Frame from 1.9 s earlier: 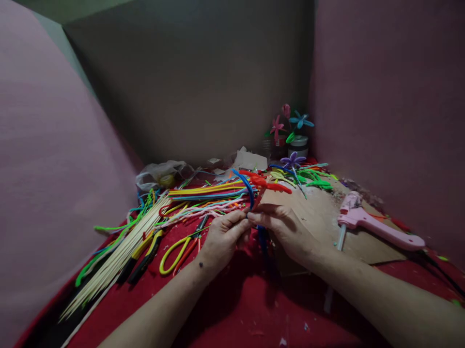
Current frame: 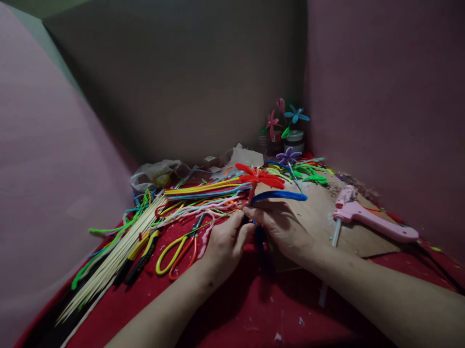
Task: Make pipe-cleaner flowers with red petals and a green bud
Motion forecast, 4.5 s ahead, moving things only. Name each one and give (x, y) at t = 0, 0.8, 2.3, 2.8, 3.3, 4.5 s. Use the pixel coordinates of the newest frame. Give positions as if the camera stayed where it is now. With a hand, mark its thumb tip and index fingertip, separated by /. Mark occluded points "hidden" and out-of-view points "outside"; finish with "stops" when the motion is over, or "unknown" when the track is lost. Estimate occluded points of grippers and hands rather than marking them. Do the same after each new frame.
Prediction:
left hand: (251, 223)/(251, 231) (246, 216)/(245, 228) (245, 221)/(245, 231) (247, 223)/(247, 233) (245, 218)/(245, 228) (243, 219)/(242, 231)

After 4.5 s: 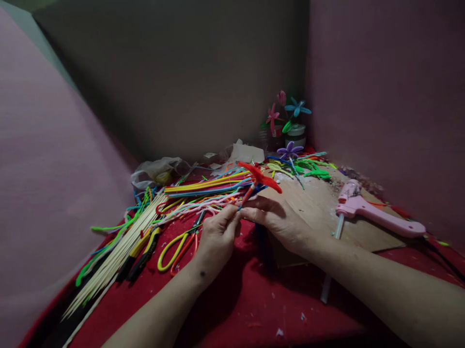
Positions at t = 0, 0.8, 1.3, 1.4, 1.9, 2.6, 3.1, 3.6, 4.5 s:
left hand: (243, 216)/(242, 228) (242, 215)/(244, 225) (253, 222)/(249, 225) (250, 222)/(246, 221) (240, 219)/(242, 226) (243, 213)/(245, 228) (247, 222)/(248, 230) (248, 218)/(250, 227) (244, 218)/(246, 231)
right hand: (240, 211)/(234, 209) (246, 206)/(241, 213) (248, 206)/(245, 211) (248, 205)/(242, 210) (243, 210)/(241, 213) (245, 212)/(239, 214) (245, 208)/(242, 211) (243, 208)/(241, 215) (245, 213)/(240, 206)

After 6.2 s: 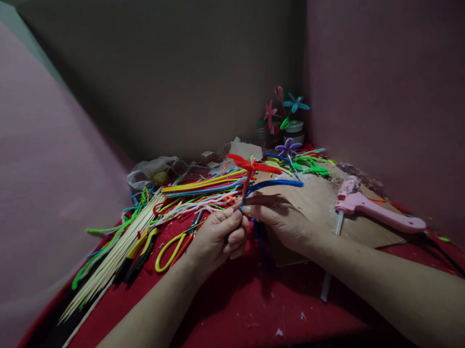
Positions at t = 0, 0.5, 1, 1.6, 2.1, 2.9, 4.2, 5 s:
left hand: (244, 213)/(248, 225) (238, 220)/(242, 226) (243, 215)/(244, 229) (252, 214)/(255, 212) (248, 215)/(254, 219) (244, 207)/(251, 205) (244, 212)/(249, 223) (251, 218)/(255, 214)
right hand: (244, 207)/(239, 211) (242, 209)/(237, 213) (242, 210)/(230, 207) (243, 209)/(235, 208) (242, 211)/(231, 212) (242, 205)/(236, 205) (242, 211)/(230, 203) (243, 209)/(237, 204)

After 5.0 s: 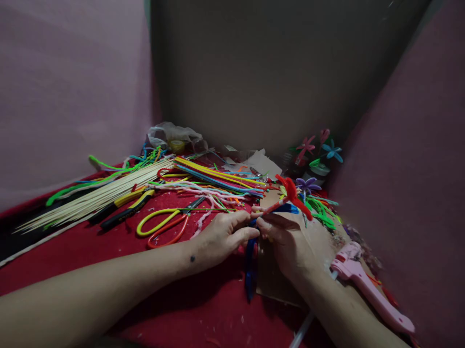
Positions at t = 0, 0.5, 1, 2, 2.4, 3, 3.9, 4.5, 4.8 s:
left hand: (258, 232)/(262, 231) (256, 222)/(253, 235) (256, 223)/(254, 236) (258, 225)/(258, 238) (263, 230)/(260, 244) (259, 225)/(257, 238) (257, 229)/(257, 234) (257, 225)/(265, 224) (259, 227)/(261, 233)

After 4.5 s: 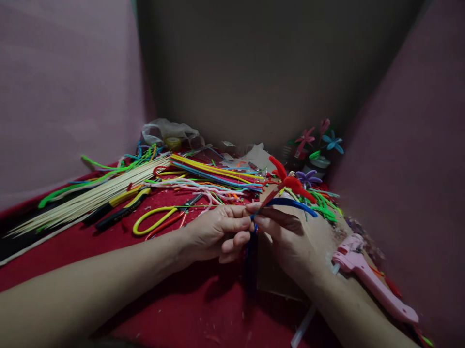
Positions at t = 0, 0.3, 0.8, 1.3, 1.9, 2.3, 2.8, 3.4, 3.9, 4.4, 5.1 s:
left hand: (255, 221)/(263, 219) (257, 222)/(260, 229) (256, 222)/(257, 232) (253, 224)/(254, 232) (256, 224)/(256, 230) (254, 222)/(254, 230) (252, 223)/(253, 230) (253, 222)/(257, 231) (252, 229)/(252, 234) (246, 231)/(250, 233) (255, 217)/(248, 225)
right hand: (257, 217)/(250, 206) (258, 217)/(254, 214) (256, 215)/(248, 216) (257, 216)/(247, 209) (255, 217)/(245, 212) (255, 214)/(247, 209) (258, 219)/(251, 205) (259, 219)/(254, 214) (256, 215)/(253, 217) (255, 214)/(251, 214) (255, 214)/(249, 219)

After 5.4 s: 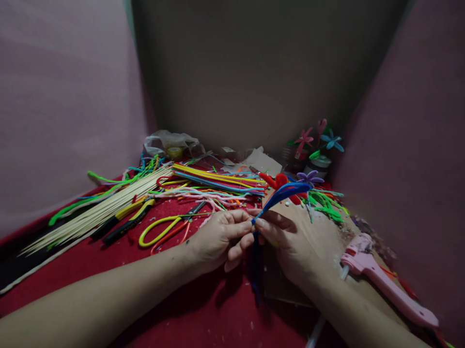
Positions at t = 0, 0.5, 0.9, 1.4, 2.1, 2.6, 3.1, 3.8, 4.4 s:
red pipe-cleaner flower with blue leaf: (271, 199) (276, 201) (275, 202) (271, 198) (278, 199) (284, 197) (280, 198) (284, 199) (276, 195)
left hand: (257, 223)/(257, 231) (260, 230)/(259, 237) (259, 235)/(257, 238) (258, 224)/(255, 238) (225, 202)/(225, 204) (210, 219)/(211, 224) (216, 200)/(218, 203) (261, 224)/(260, 227) (263, 214)/(260, 224)
right hand: (260, 222)/(250, 214) (260, 222)/(254, 218) (259, 222)/(255, 219) (256, 223)/(247, 225) (268, 215)/(259, 210) (268, 211)/(260, 208) (269, 211)/(260, 208) (271, 212)/(265, 211) (266, 214)/(255, 220)

